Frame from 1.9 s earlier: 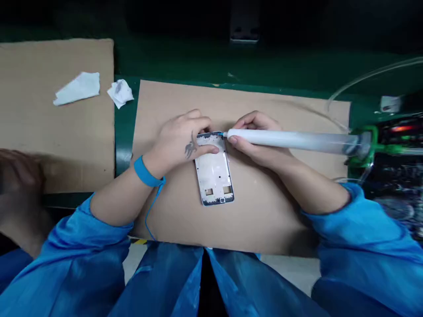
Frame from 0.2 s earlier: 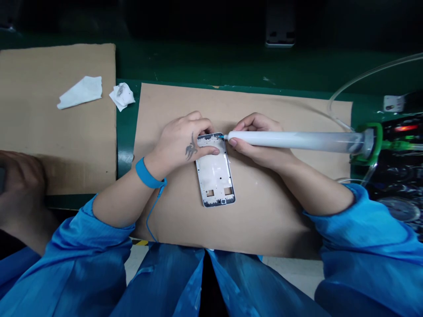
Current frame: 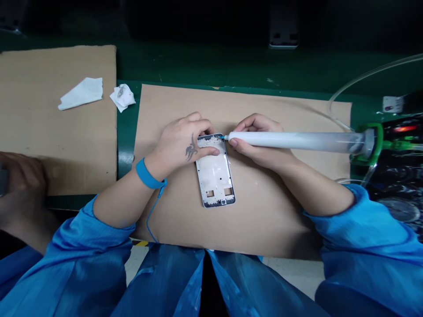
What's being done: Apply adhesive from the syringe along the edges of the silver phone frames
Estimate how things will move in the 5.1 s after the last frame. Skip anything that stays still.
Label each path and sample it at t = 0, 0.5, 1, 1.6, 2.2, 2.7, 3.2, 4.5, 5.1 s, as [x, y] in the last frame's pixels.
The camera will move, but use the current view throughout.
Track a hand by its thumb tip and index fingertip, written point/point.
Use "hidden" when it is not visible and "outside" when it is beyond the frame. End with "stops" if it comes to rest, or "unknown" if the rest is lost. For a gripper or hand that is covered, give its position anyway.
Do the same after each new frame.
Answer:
white adhesive syringe with green clamp: [301, 141] [301, 140] [299, 140] [299, 139] [301, 139] [292, 159] [260, 155] hidden outside
silver phone frame: [215, 171] [215, 171] [214, 171] [214, 171] [213, 171] [213, 156] [220, 126] hidden hidden
silver phone frame: [284, 26] [284, 26] [284, 26] [284, 26] [284, 26] [284, 26] [284, 26] hidden [230, 171]
left hand: [229, 152]/[211, 137] [229, 154]/[210, 137] [229, 154]/[211, 136] [229, 152]/[211, 137] [228, 154]/[212, 136] [208, 117]/[200, 99] [180, 108]/[186, 92] [203, 120]/[196, 105] [216, 141]/[204, 95]
right hand: [222, 144]/[235, 136] [221, 144]/[236, 134] [222, 142]/[235, 133] [222, 141]/[235, 132] [223, 140]/[236, 133] [239, 140]/[238, 107] [227, 136]/[227, 113] unknown

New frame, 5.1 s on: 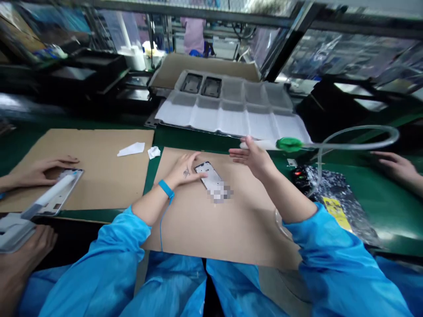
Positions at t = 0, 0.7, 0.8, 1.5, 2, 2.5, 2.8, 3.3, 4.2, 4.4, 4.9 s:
white adhesive syringe with green clamp: [268, 144] [253, 105] [267, 138] [250, 177] [248, 171] [245, 176] [244, 176] [245, 176] stops
silver phone frame: [213, 180] [209, 179] [210, 181] [201, 176] [206, 180] stops
translucent plastic compartment tray: [231, 104] [213, 82] [218, 94] [218, 94] hidden hidden hidden hidden hidden hidden hidden
left hand: [208, 174]/[201, 152] [213, 183]/[203, 167] [213, 183]/[203, 167] [211, 189]/[204, 157] [215, 186]/[207, 174] stops
right hand: [242, 135]/[237, 143] [233, 104]/[219, 125] [237, 128]/[224, 143] [229, 166]/[229, 156] [219, 172]/[220, 172] [212, 178]/[218, 174] stops

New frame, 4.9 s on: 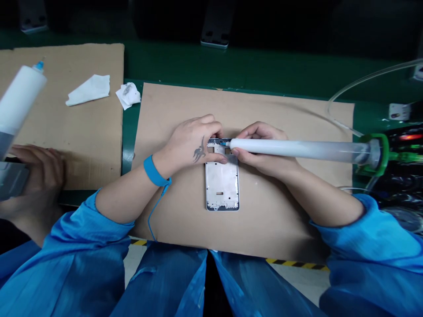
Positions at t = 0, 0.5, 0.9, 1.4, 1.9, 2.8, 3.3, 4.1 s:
white adhesive syringe with green clamp: [304, 150] [309, 150] [311, 149] [312, 149] [311, 148] [307, 147] [313, 149] [254, 96]
silver phone frame: [222, 174] [222, 175] [222, 175] [222, 175] [222, 175] [222, 173] [223, 175] [234, 90]
left hand: [230, 166]/[218, 141] [232, 166]/[218, 141] [234, 165]/[219, 141] [233, 166]/[219, 141] [233, 166]/[218, 141] [233, 165]/[219, 140] [236, 164]/[221, 139] [179, 112]/[189, 106]
right hand: [226, 151]/[238, 143] [227, 152]/[240, 143] [228, 152]/[243, 144] [230, 150]/[243, 142] [229, 147]/[243, 139] [227, 147]/[239, 140] [228, 145]/[244, 138] [234, 83]/[238, 57]

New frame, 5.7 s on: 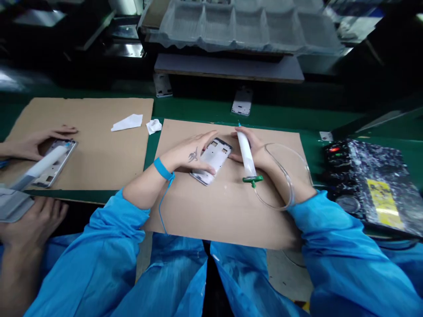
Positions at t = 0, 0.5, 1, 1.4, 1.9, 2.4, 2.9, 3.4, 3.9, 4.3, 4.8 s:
white adhesive syringe with green clamp: [247, 156] [237, 140] [256, 133] [268, 146] [263, 151] [262, 151] [263, 152] [264, 152] [266, 151] [267, 149] [269, 148]
silver phone frame: [211, 161] [214, 156] [215, 165] [215, 172] [218, 173] [218, 172] [218, 172] [218, 171] stops
left hand: [214, 172]/[214, 131] [209, 138]/[217, 136] unknown
right hand: [228, 158]/[231, 132] [224, 138]/[224, 125] [229, 137]/[231, 131] [231, 142]/[231, 146] [221, 152]/[227, 150] [219, 155]/[225, 151] [219, 156]/[225, 151] [219, 157]/[226, 152] [219, 157]/[227, 152] stops

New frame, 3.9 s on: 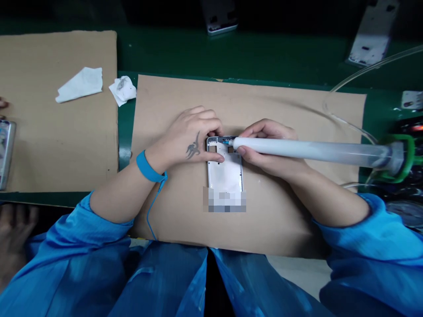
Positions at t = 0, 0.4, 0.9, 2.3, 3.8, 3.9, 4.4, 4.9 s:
white adhesive syringe with green clamp: [317, 151] [322, 149] [326, 148] [314, 148] hidden [267, 86] [325, 44] [305, 168]
silver phone frame: [225, 173] [226, 173] [228, 172] [228, 174] hidden [240, 70] [259, 9] [259, 9]
silver phone frame: [220, 15] [220, 15] [220, 15] [220, 15] [220, 15] [220, 15] outside [281, 148]
left hand: [232, 167]/[218, 140] [231, 166]/[218, 140] [233, 165]/[219, 141] [234, 166]/[219, 142] [194, 108]/[194, 97] [193, 111]/[193, 96] [217, 146]/[202, 98] [214, 154]/[209, 90]

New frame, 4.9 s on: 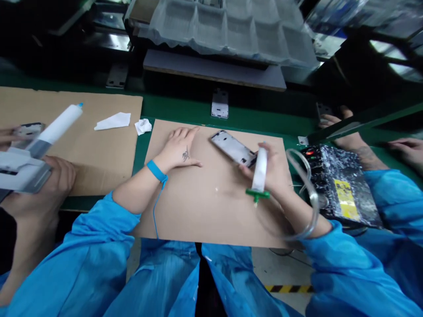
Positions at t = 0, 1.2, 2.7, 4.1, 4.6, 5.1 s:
white adhesive syringe with green clamp: [260, 173] [260, 147] [247, 155] [249, 154] stops
silver phone frame: [233, 149] [210, 174] [208, 169] stops
left hand: [203, 167]/[198, 129] [211, 170]/[205, 154] [206, 167]/[205, 156] stops
right hand: [241, 165]/[257, 144] [232, 149]/[224, 147] [212, 161]/[216, 154] [211, 162]/[217, 154] stops

